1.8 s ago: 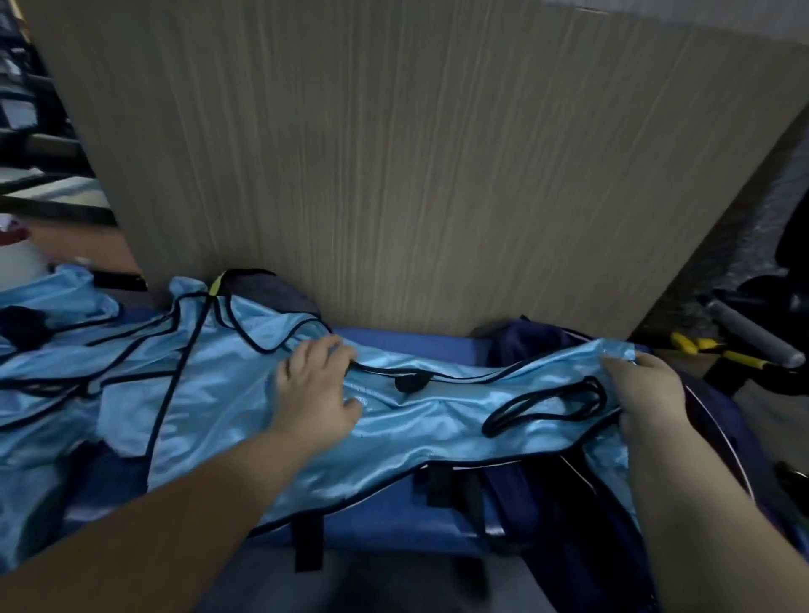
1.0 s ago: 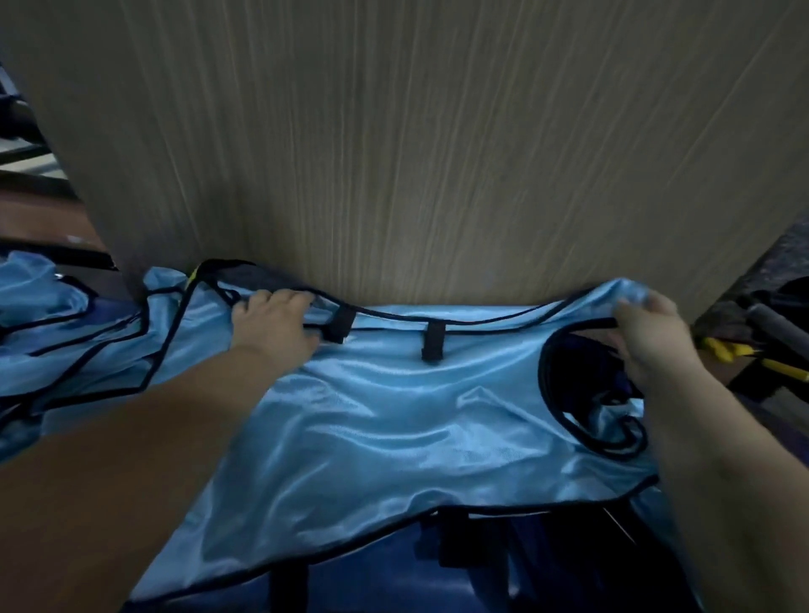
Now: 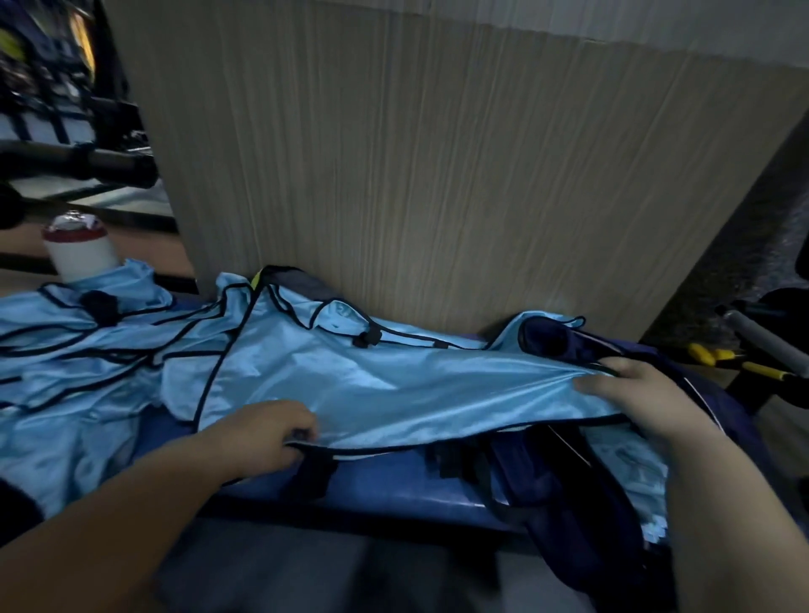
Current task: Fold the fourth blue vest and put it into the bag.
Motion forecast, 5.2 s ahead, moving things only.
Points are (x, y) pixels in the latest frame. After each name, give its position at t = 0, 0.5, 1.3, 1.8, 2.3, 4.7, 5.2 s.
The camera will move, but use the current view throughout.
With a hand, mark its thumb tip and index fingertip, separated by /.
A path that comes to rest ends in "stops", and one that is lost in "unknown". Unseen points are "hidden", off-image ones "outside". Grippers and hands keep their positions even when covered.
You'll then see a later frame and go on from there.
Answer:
light blue vest with black trim: (386, 398) (382, 441) (417, 426) (433, 412) (445, 407) (398, 419) (399, 390)
left hand: (302, 451)/(316, 440) (212, 472)/(220, 460) (421, 376)/(423, 353) (427, 354)/(418, 329) (412, 341)/(404, 339) (274, 404)/(297, 384) (301, 323)/(315, 307)
right hand: (566, 386)/(570, 381) (564, 520)/(550, 491) (542, 345)/(560, 328) (588, 315)/(594, 289) (606, 346)/(632, 328) (598, 347)/(587, 344) (616, 315)/(612, 317)

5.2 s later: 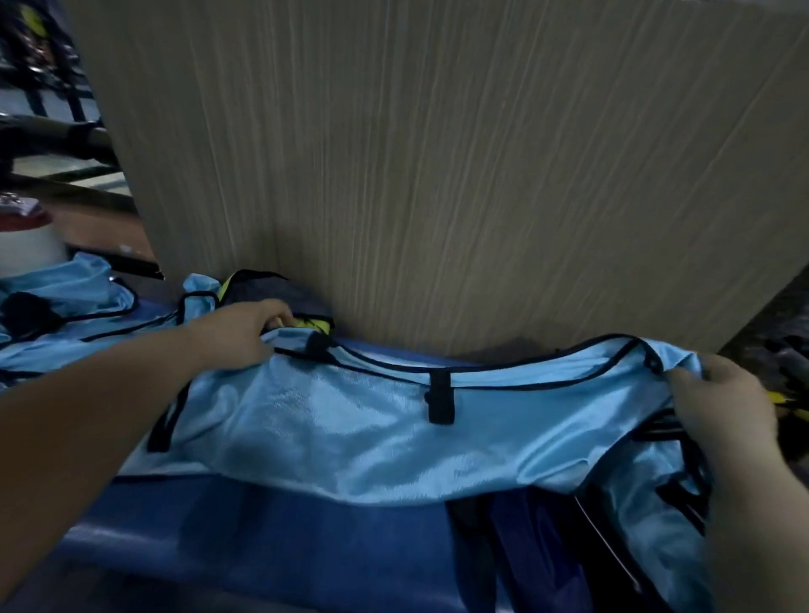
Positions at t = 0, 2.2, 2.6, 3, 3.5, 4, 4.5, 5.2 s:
light blue vest with black trim: (386, 436) (413, 464) (373, 426) (371, 444) (383, 445) (386, 459) (378, 471) (343, 475)
left hand: (271, 345)/(290, 327) (285, 350)/(292, 339) (461, 476)/(441, 430) (474, 491)/(479, 422) (526, 458)/(518, 464) (530, 424)/(538, 458) (322, 353)/(403, 392) (339, 398)/(293, 374)
right hand: (672, 368)/(663, 368) (645, 387)/(645, 393) (635, 392)/(645, 397) (625, 413)/(661, 392) (682, 393)/(674, 371) (685, 379)/(681, 332) (435, 408)/(430, 358) (466, 562)/(421, 510)

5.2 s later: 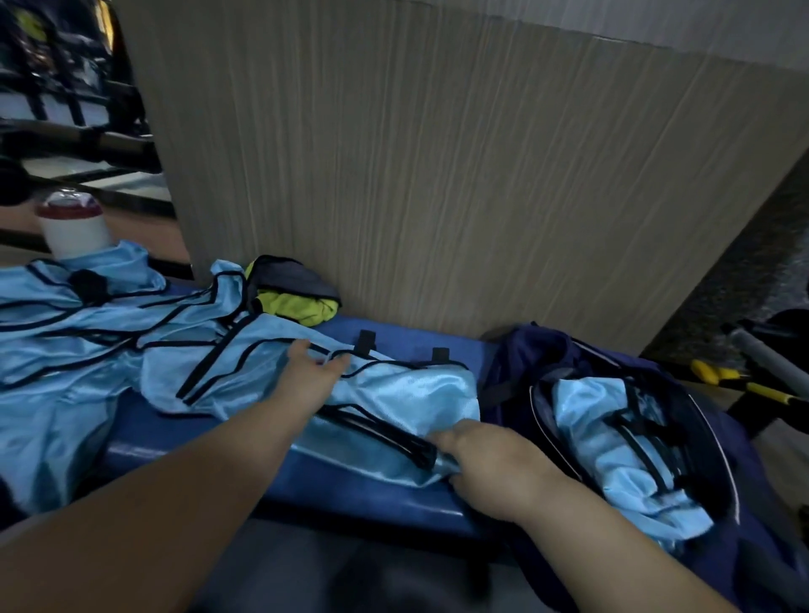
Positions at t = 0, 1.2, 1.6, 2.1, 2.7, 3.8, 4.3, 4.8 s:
light blue vest with black trim: (354, 411) (346, 399) (344, 396) (346, 401) (349, 403) (370, 413) (385, 414) (403, 405)
left hand: (350, 352)/(310, 337) (381, 388)/(392, 376) (438, 467)/(442, 411) (436, 477)/(448, 424) (436, 484)/(450, 436) (408, 444)/(408, 383) (400, 416)/(393, 373) (392, 409)/(398, 370)
right hand: (452, 469)/(417, 435) (446, 354)/(458, 375) (437, 398)/(438, 397) (446, 382)/(473, 394) (456, 414)/(454, 407) (454, 363)/(480, 370) (452, 409)/(498, 434) (497, 353)/(498, 356)

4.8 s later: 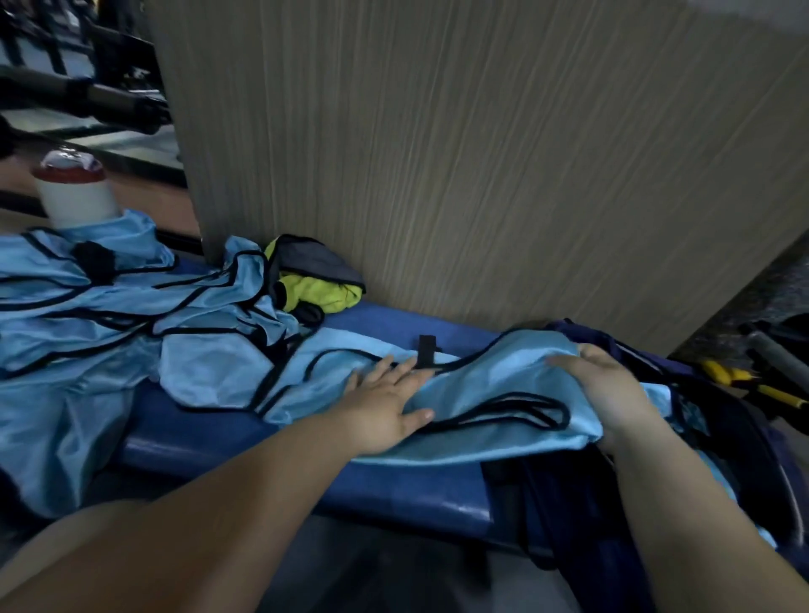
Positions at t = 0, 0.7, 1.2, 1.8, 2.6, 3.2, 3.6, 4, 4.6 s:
light blue vest with black trim: (442, 404) (380, 431) (370, 406) (380, 402) (389, 398) (388, 434) (382, 448) (399, 460) (629, 384)
left hand: (431, 409)/(433, 366) (360, 312)/(364, 347) (333, 350)/(342, 298) (306, 417)/(345, 419) (318, 419)/(338, 400) (339, 383)/(346, 356) (378, 392)/(378, 385) (395, 424)/(410, 373) (614, 399)/(602, 350)
right hand: (549, 355)/(550, 358) (344, 367)/(350, 344) (370, 423)/(399, 369) (371, 499)/(392, 408) (451, 452)/(431, 438) (463, 418)/(476, 429) (402, 428)/(408, 388) (403, 430)/(420, 423) (652, 394)/(679, 329)

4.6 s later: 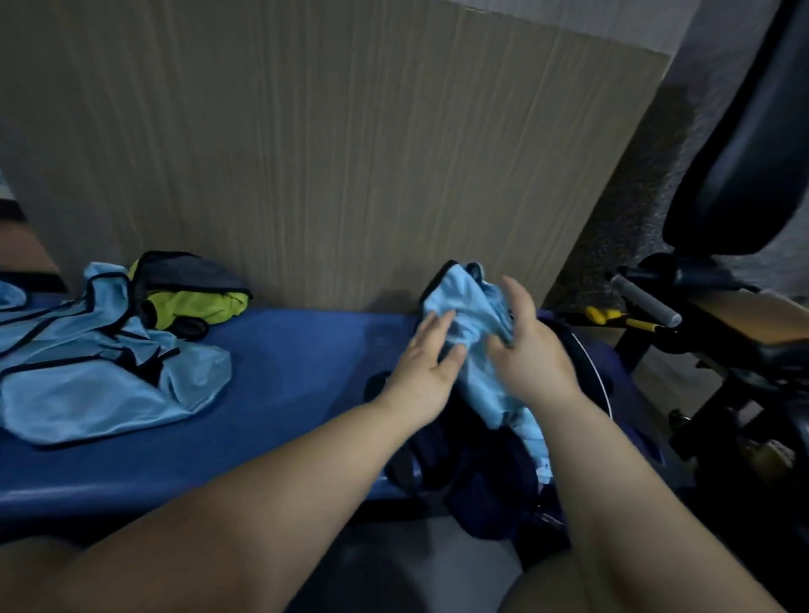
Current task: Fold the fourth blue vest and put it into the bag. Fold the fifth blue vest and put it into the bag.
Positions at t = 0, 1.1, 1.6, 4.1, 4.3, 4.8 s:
light blue vest with black trim: (474, 331) (511, 335) (504, 340) (481, 382) stops
light blue vest with black trim: (101, 386) (101, 386) (101, 386) (292, 392) (295, 396) (307, 396)
left hand: (463, 345)/(453, 308) (432, 335)/(433, 334) (437, 335)/(433, 336) (136, 403)/(114, 376) (188, 393)/(192, 350) (282, 337)/(282, 337)
right hand: (489, 335)/(502, 277) (465, 368)/(473, 329) (476, 358)/(478, 351) (412, 274)/(402, 273) (343, 310)/(330, 307) (293, 348)/(304, 319)

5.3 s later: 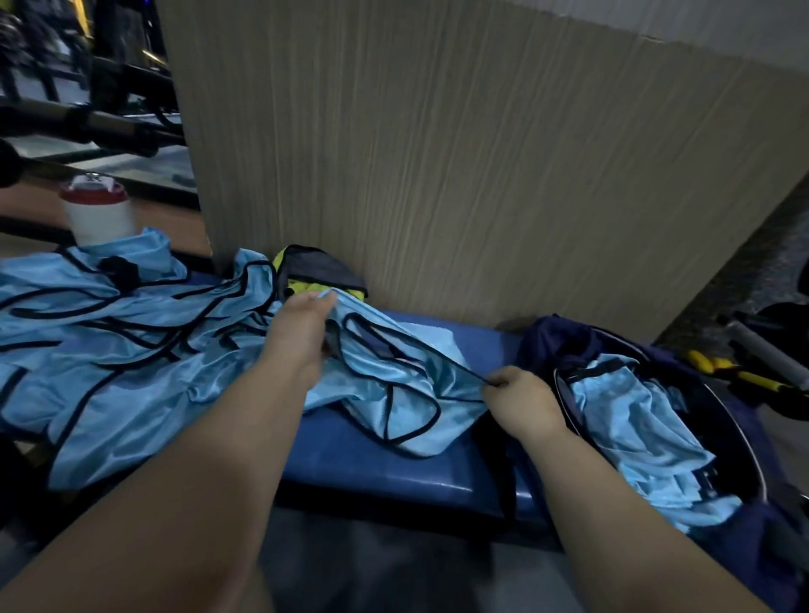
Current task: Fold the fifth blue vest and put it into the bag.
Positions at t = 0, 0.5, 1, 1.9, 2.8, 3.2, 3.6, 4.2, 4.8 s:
light blue vest with black trim: (386, 379) (376, 407) (376, 415) (457, 494) (444, 496) (432, 479) (426, 460) (449, 473) (457, 468)
left hand: (333, 293)/(336, 297) (244, 285)/(253, 279) (334, 312)/(326, 289) (315, 194)/(365, 103) (421, 252)/(430, 190) (422, 246)/(444, 205) (418, 224)/(408, 220) (531, 245)/(507, 235) (489, 264)/(467, 249)
right hand: (488, 389)/(482, 384) (550, 337)/(545, 335) (515, 349)/(513, 352) (599, 291)/(617, 203) (545, 254)/(547, 193) (543, 269)/(505, 235) (557, 241)/(550, 249) (526, 248)/(523, 260) (553, 230)/(538, 246)

